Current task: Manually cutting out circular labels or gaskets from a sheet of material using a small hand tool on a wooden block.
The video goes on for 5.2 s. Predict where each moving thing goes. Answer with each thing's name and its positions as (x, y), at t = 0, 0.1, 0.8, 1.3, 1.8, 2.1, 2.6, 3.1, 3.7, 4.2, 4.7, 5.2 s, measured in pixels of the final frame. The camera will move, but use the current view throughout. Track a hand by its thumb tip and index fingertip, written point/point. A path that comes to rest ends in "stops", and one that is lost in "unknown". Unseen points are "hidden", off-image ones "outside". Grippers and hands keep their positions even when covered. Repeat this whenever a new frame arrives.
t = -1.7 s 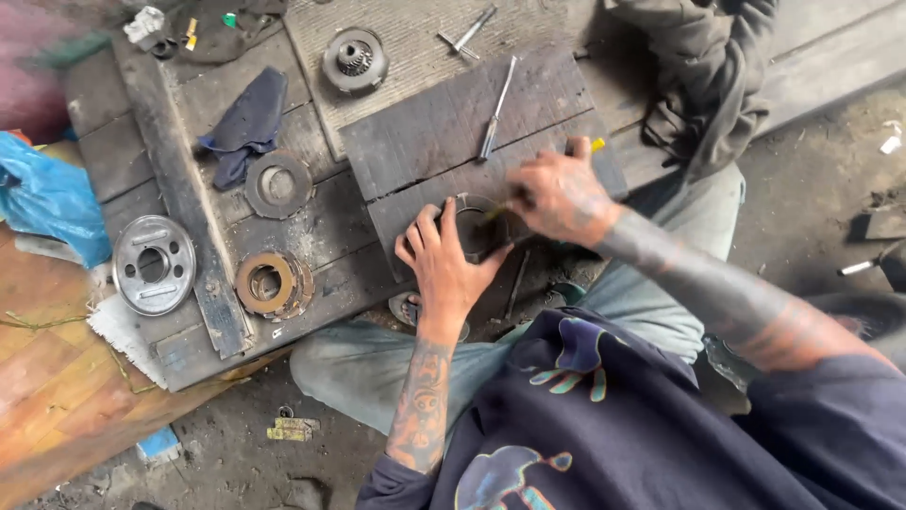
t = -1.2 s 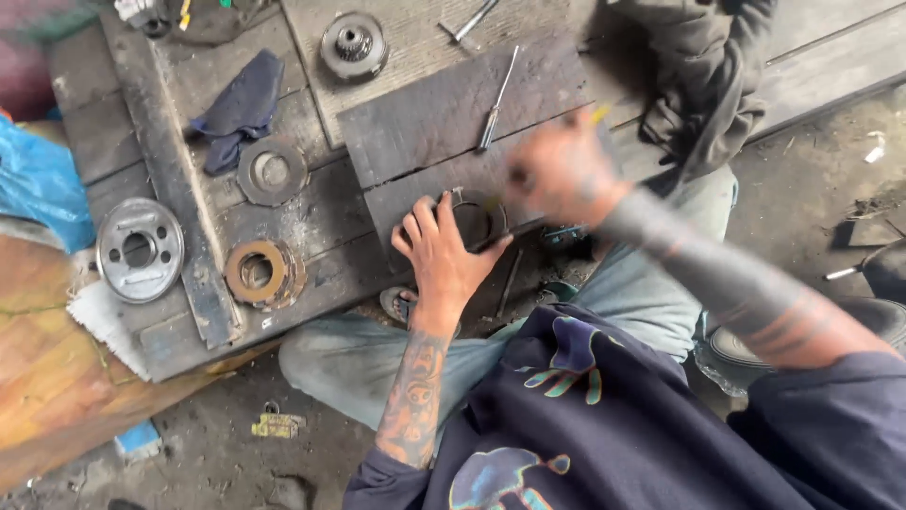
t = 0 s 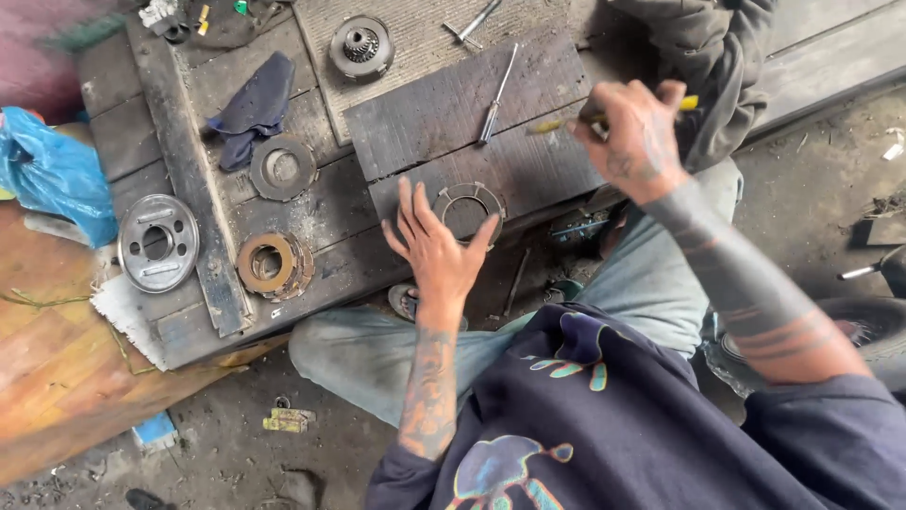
yellow-handled wire brush: (606, 118) (595, 130) (534, 181) (542, 169) (586, 128) (530, 168) (530, 160) (571, 174) (597, 138) (620, 131) (619, 126) (630, 145)
dark clutch plate with silver tabs: (469, 217) (470, 211) (468, 207) (470, 211) (470, 209) (466, 210) (462, 207) (476, 207) (469, 207) (477, 204) (474, 206) (448, 216)
left hand: (503, 215)/(422, 183) (497, 241)/(451, 174) (501, 230)/(448, 177) (501, 235)/(448, 181) (504, 234)/(443, 182) (502, 231)/(438, 186) (499, 227)/(436, 181) (492, 241)/(456, 180) (497, 239)/(450, 191) (506, 229)/(457, 193) (503, 231)/(452, 198) (469, 250)/(458, 225)
right hand: (578, 133)/(588, 120) (566, 144)/(581, 132) (514, 199)/(515, 193) (517, 192)/(526, 181) (544, 159)/(550, 157) (511, 192)/(513, 182) (505, 186)/(515, 175) (542, 186)/(554, 173) (554, 147)/(571, 142) (584, 134)/(592, 127) (585, 133)/(592, 132) (636, 159)/(628, 163)

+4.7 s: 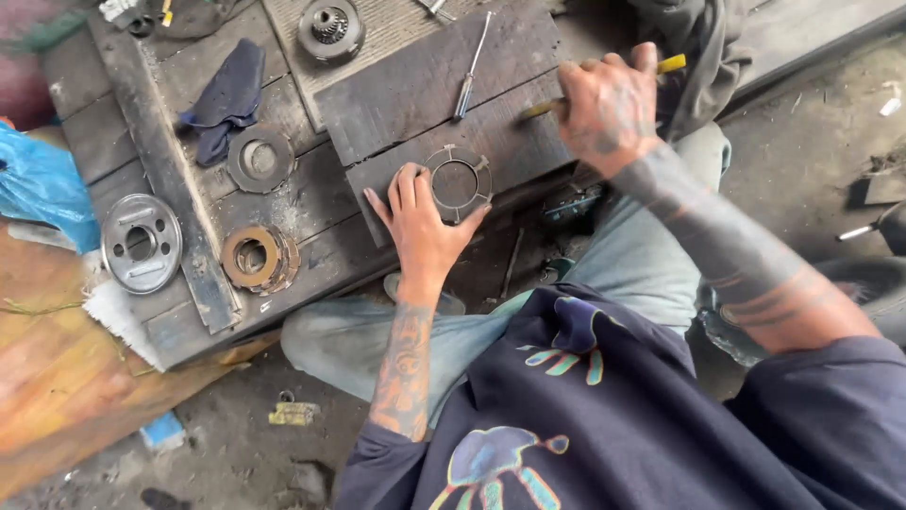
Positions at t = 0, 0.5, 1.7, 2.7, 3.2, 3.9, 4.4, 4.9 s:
yellow-handled wire brush: (602, 88) (614, 107) (472, 174) (529, 88) (545, 75) (537, 115) (466, 164) (515, 105)
dark clutch plate with silver tabs: (456, 183) (430, 195) (433, 195) (431, 194) (435, 193) (431, 190) (422, 189) (422, 189)
left hand: (488, 207)/(432, 175) (454, 230)/(440, 204) (459, 198)/(408, 162) (461, 224)/(411, 164) (464, 221)/(415, 162) (461, 224)/(412, 161) (454, 216)/(399, 166) (452, 222)/(398, 165)
right hand: (567, 98)/(574, 95) (620, 121)/(613, 126) (449, 198)/(461, 180) (503, 108)/(513, 97) (521, 97)/(525, 81) (489, 139)/(507, 123) (440, 195)/(451, 178) (487, 125)/(499, 114)

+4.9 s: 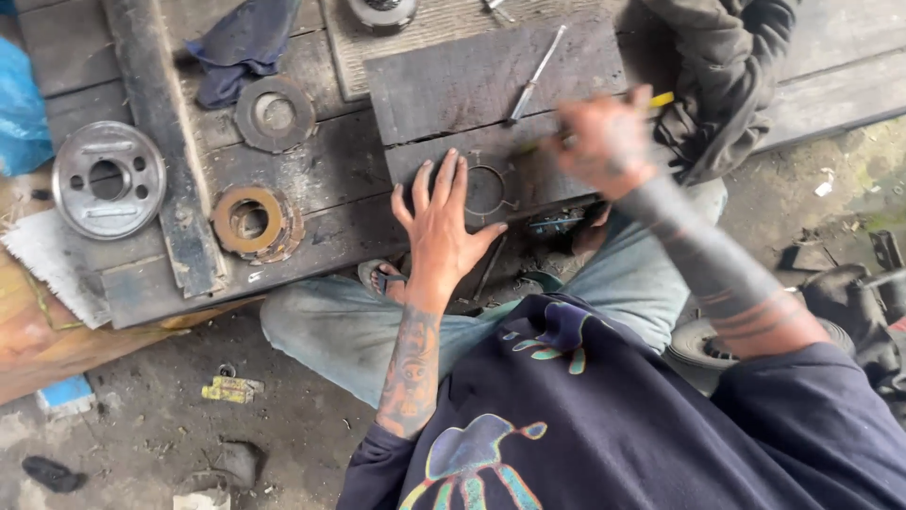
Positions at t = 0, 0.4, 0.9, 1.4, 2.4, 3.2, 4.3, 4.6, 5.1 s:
yellow-handled wire brush: (592, 125) (550, 160) (605, 126) (597, 149) (561, 147) (543, 160) (554, 156) (574, 134) (569, 131)
right hand: (557, 139)/(573, 130) (518, 181)/(530, 170) (571, 139)/(578, 133) (557, 164)/(578, 155) (530, 166)/(537, 149) (508, 182)/(525, 168) (521, 173)/(530, 159) (538, 148)/(556, 141) (537, 146)/(541, 130)

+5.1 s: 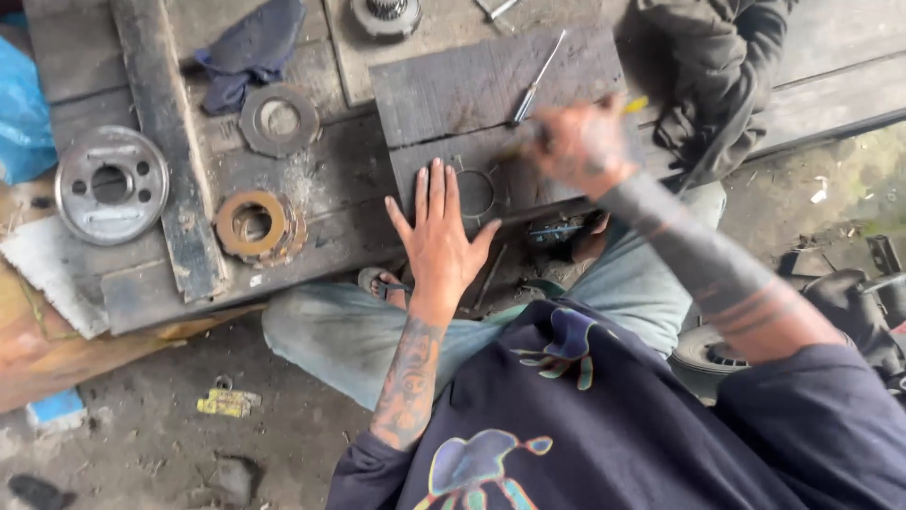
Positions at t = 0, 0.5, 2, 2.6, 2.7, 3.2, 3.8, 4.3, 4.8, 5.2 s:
yellow-handled wire brush: (569, 132) (611, 143) (584, 154) (531, 127) (529, 136) (566, 106) (541, 109) (548, 94) (535, 115) (533, 125)
dark clutch plate with silver tabs: (471, 193) (474, 220) (468, 203) (470, 202) (470, 197) stops
dark-handled screwdriver: (539, 76) (539, 76) (539, 76) (539, 76) (539, 76) (561, 63) (544, 59) (536, 66) stops
left hand: (497, 224)/(450, 171) (478, 260)/(472, 187) (489, 226)/(445, 172) (496, 233)/(439, 183) (496, 229)/(438, 178) (498, 235)/(444, 181) (500, 228)/(444, 174) (499, 227)/(444, 172) (494, 229)/(446, 174) (496, 232)/(451, 176)
right hand: (536, 147)/(540, 131) (575, 151)/(594, 148) (543, 173)/(566, 159) (500, 155)/(502, 134) (497, 163)/(507, 148) (528, 124)/(539, 115) (514, 139)/(516, 122) (514, 123)/(526, 114) (506, 141)/(488, 123) (508, 159)/(512, 143)

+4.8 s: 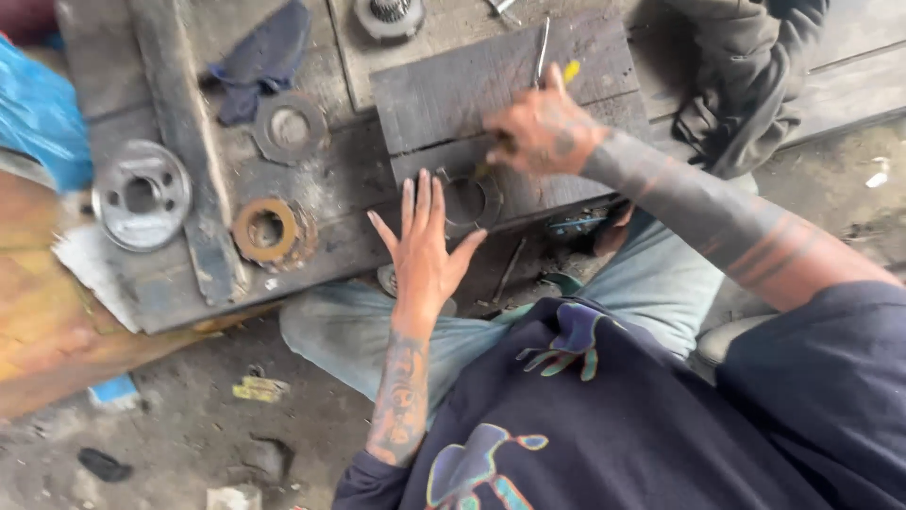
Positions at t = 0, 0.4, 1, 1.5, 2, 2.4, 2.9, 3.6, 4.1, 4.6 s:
yellow-handled wire brush: (527, 122) (524, 132) (566, 150) (531, 96) (600, 196) (596, 198) (565, 221) (566, 213) (577, 197) (572, 196)
dark clutch plate with silver tabs: (463, 200) (465, 200) (467, 211) (458, 218) (421, 215) (446, 279) (454, 277) (434, 273) (297, 214) (288, 141)
left hand: (485, 235)/(436, 180) (487, 238)/(441, 182) (510, 230)/(434, 189) (495, 244)/(428, 196) (433, 231)/(421, 220) (385, 317)/(406, 287) (429, 360)/(422, 319) (407, 351)/(387, 308) (283, 241)/(267, 229) (275, 167)/(235, 152)
right hand: (497, 147)/(479, 130) (500, 165)/(504, 149) (530, 175)/(551, 160) (500, 126)/(497, 110) (594, 198)/(600, 196) (601, 202)/(594, 194) (569, 225)/(563, 216) (567, 220)/(564, 209) (581, 200)/(574, 198) (578, 196)/(571, 199)

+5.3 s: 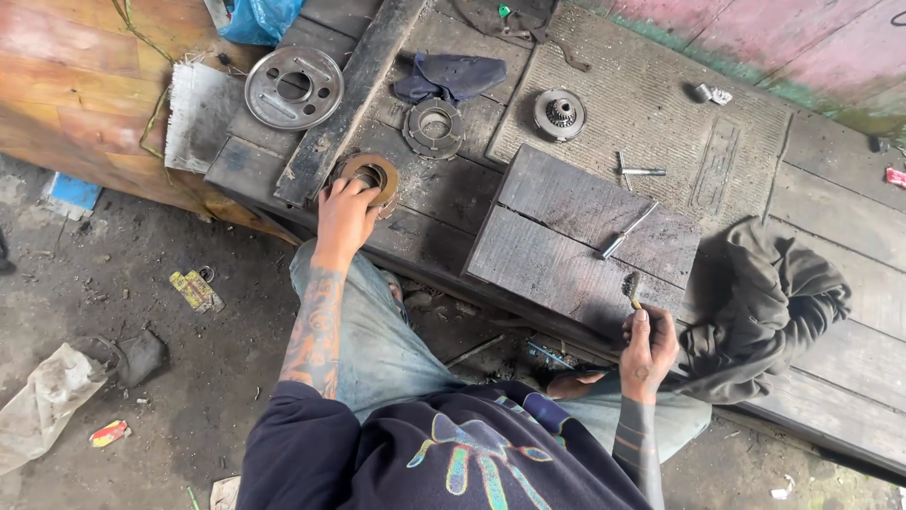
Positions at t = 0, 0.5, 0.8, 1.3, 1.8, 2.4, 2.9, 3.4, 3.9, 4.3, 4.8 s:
yellow-handled wire brush: (638, 309) (639, 312) (636, 300) (642, 292) (750, 291) (726, 288) (707, 286) (707, 286) (707, 286) hidden hidden
clutch plate with orange face and yellow inner rim: (367, 178) (345, 178) (433, 182) (531, 231) (553, 242) (554, 254) (547, 266) (570, 269) (568, 242) stops
dark-handled screwdriver: (628, 229) (628, 229) (628, 229) (628, 229) (628, 229) (628, 229) (622, 240) (630, 250) (621, 258) (594, 269) (587, 274)
left hand: (379, 213)/(377, 195) (360, 170)/(358, 161) (407, 180)/(407, 171) (512, 216)/(517, 207) (542, 228)/(541, 210) (574, 285)/(559, 220) (562, 301)/(555, 241) (577, 306)/(569, 236) (573, 285)/(570, 208) (567, 290)/(566, 213) (572, 283)/(565, 211)
right hand: (644, 311)/(636, 308) (645, 312)/(636, 310) (641, 304)/(632, 301) (651, 299)/(643, 293) (726, 309)/(759, 289) (683, 244)/(680, 212) (644, 248)/(651, 249) (617, 249)/(629, 247) (609, 240)/(611, 231) (590, 241)/(589, 237) (583, 249)/(585, 240)

